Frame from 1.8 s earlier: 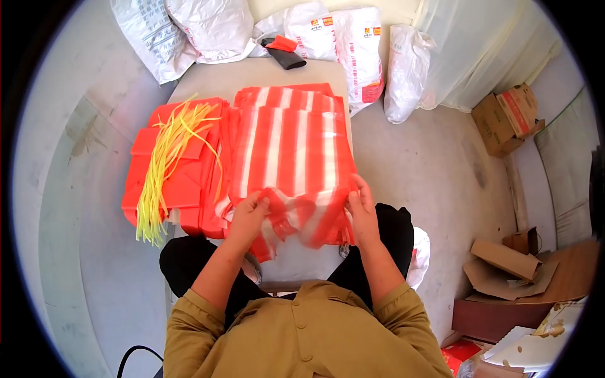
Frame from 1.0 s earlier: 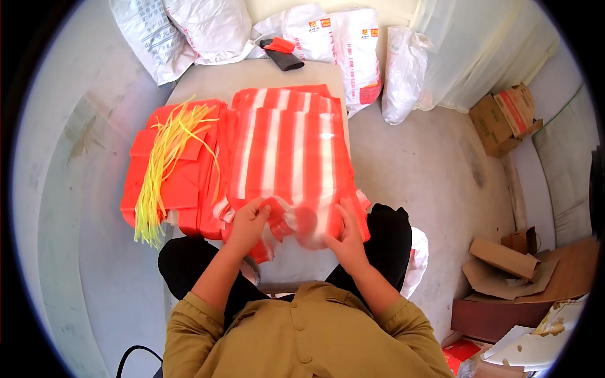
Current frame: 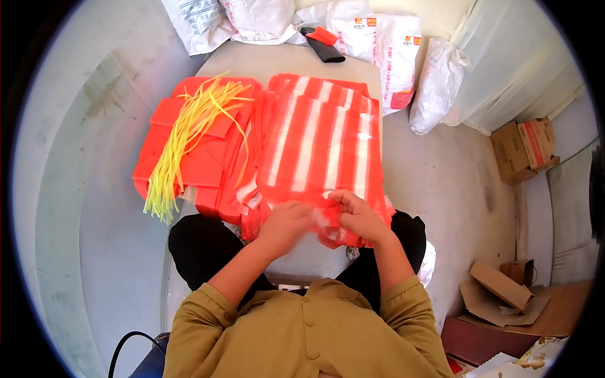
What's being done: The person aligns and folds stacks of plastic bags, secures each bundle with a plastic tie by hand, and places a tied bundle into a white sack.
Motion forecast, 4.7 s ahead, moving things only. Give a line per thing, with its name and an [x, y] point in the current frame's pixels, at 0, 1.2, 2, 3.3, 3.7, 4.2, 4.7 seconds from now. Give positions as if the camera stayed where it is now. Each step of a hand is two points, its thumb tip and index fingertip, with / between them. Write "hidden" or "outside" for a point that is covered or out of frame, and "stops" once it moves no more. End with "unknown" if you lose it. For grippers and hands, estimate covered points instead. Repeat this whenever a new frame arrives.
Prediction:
left hand: [305, 233]/[314, 221] [309, 223]/[315, 214] [310, 206]/[309, 192] [273, 200]/[267, 198] [272, 183]/[265, 190] [272, 179]/[265, 187] [273, 175]/[266, 181]
right hand: [342, 219]/[329, 198] [320, 199]/[319, 180] [328, 216]/[325, 201] [342, 195]/[345, 198] [350, 186]/[351, 175] [377, 203]/[380, 189] [380, 196]/[378, 194]

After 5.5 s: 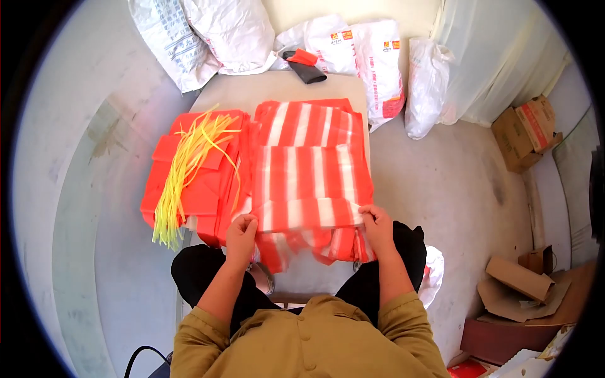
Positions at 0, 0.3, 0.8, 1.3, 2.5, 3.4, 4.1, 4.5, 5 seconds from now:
red and white striped plastic bag bundle: [308, 189] [308, 188] [312, 189] [312, 191] [312, 191] [312, 189] [320, 199] [318, 186] [313, 187]
left hand: [255, 221]/[256, 218] [255, 227]/[256, 219] [260, 236]/[260, 217] [255, 232]/[261, 219] [259, 190]/[254, 188] [280, 218]/[286, 193] [272, 217]/[274, 204] [277, 198]/[280, 179] [291, 200]/[298, 180]
right hand: [366, 212]/[362, 210] [366, 211]/[364, 208] [360, 222]/[362, 213] [368, 228]/[363, 217] [361, 184]/[366, 176] [343, 214]/[338, 188] [369, 205]/[365, 194] [360, 181]/[361, 164] [331, 196]/[321, 178]

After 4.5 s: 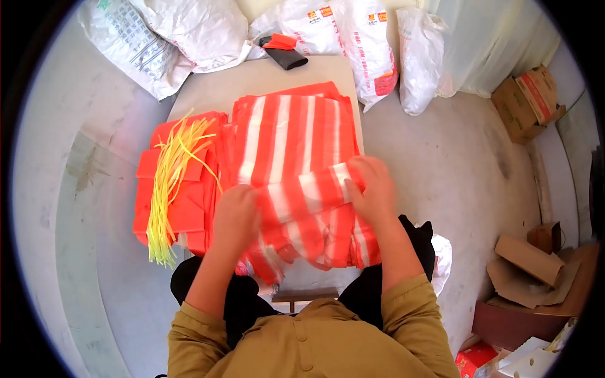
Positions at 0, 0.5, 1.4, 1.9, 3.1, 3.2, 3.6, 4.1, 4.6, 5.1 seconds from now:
red and white striped plastic bag bundle: [302, 195] [298, 194] [316, 185] [311, 201] [309, 192] [309, 192] [308, 195] [308, 202] [308, 205] [309, 207]
left hand: [259, 212]/[259, 191] [276, 211]/[281, 188] [291, 224]/[294, 210] [298, 234]/[283, 201] [309, 243]/[316, 215] [310, 242]/[316, 215] [313, 245]/[317, 219] [318, 266]/[316, 235] [310, 289]/[318, 264] [285, 254]/[277, 236]
right hand: [352, 182]/[352, 163] [321, 203]/[306, 185] [387, 156]/[389, 140] [324, 197]/[324, 171] [313, 146]/[306, 142] [315, 135]/[305, 134] [298, 210]/[283, 185] [294, 184]/[290, 158] [297, 178]/[296, 152] [312, 248]/[324, 217]

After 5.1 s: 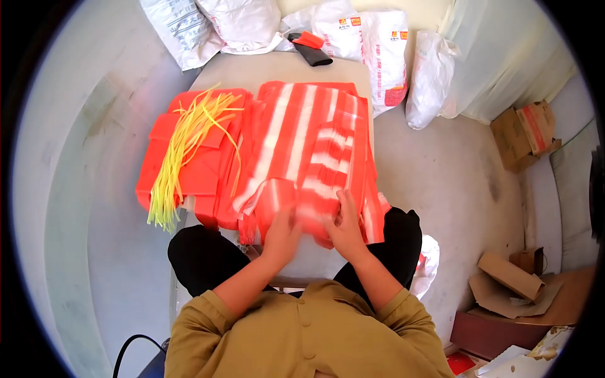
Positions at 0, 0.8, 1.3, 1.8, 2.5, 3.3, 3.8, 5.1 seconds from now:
yellow plastic tie: [235, 148] [235, 148] [235, 148] [266, 145] [277, 161] [306, 158] [348, 175] [344, 161]
left hand: [297, 224]/[292, 205] [302, 237]/[300, 224] [233, 186]/[228, 184] [292, 204]/[291, 199] [305, 193]/[301, 177] [311, 195]/[306, 167] [294, 166]/[301, 155] [327, 181]/[331, 176]
right hand: [326, 218]/[340, 191] [315, 223]/[342, 197] [327, 224]/[349, 197] [314, 208]/[317, 194] [335, 200]/[329, 193] [373, 185]/[373, 187] [368, 169]/[357, 175] [344, 174]/[338, 173]

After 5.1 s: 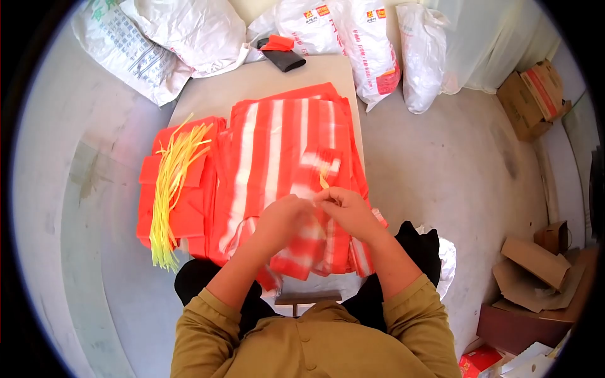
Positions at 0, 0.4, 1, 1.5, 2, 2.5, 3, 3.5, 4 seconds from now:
yellow plastic tie: [323, 185] [334, 180] [336, 201] [330, 182] [344, 194] [349, 191] [315, 187] [308, 183] [316, 190]
left hand: [304, 215]/[309, 207] [312, 189]/[311, 186] [316, 203]/[317, 199] [322, 215]/[329, 209] [326, 219]/[331, 214] [332, 213]/[335, 210] [323, 201]/[332, 193] [313, 189]/[311, 190] [314, 197]/[308, 198]
right hand: [321, 204]/[315, 202] [343, 172]/[331, 167] [352, 204]/[356, 203] [333, 186]/[331, 188] [351, 205]/[350, 207] [349, 190]/[344, 189] [345, 175]/[340, 162] [323, 198]/[318, 187] [323, 200]/[324, 197]

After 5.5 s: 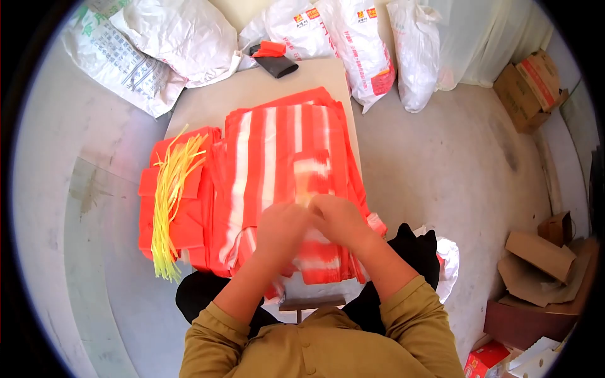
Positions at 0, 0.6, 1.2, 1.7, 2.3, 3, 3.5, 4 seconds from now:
red and white striped plastic bag bundle: [316, 217] [316, 217] [316, 217] [316, 217] [316, 217] [318, 224] [284, 253] [280, 269]
yellow plastic tie: [305, 200] [327, 207] [303, 190] [302, 201] [311, 200] [310, 208] [285, 231] hidden
left hand: [308, 220]/[305, 217] [306, 212]/[310, 200] [304, 208]/[302, 206] [304, 210]/[304, 209] [302, 205]/[303, 209] [303, 252]/[291, 224] [284, 257]/[298, 249] [296, 280]/[292, 261]
right hand: [311, 215]/[315, 212] [316, 212]/[312, 206] [313, 209]/[305, 201] [312, 205]/[308, 198] [314, 212]/[311, 208] [331, 215]/[331, 190] [306, 226]/[296, 200] [286, 261]/[269, 246]

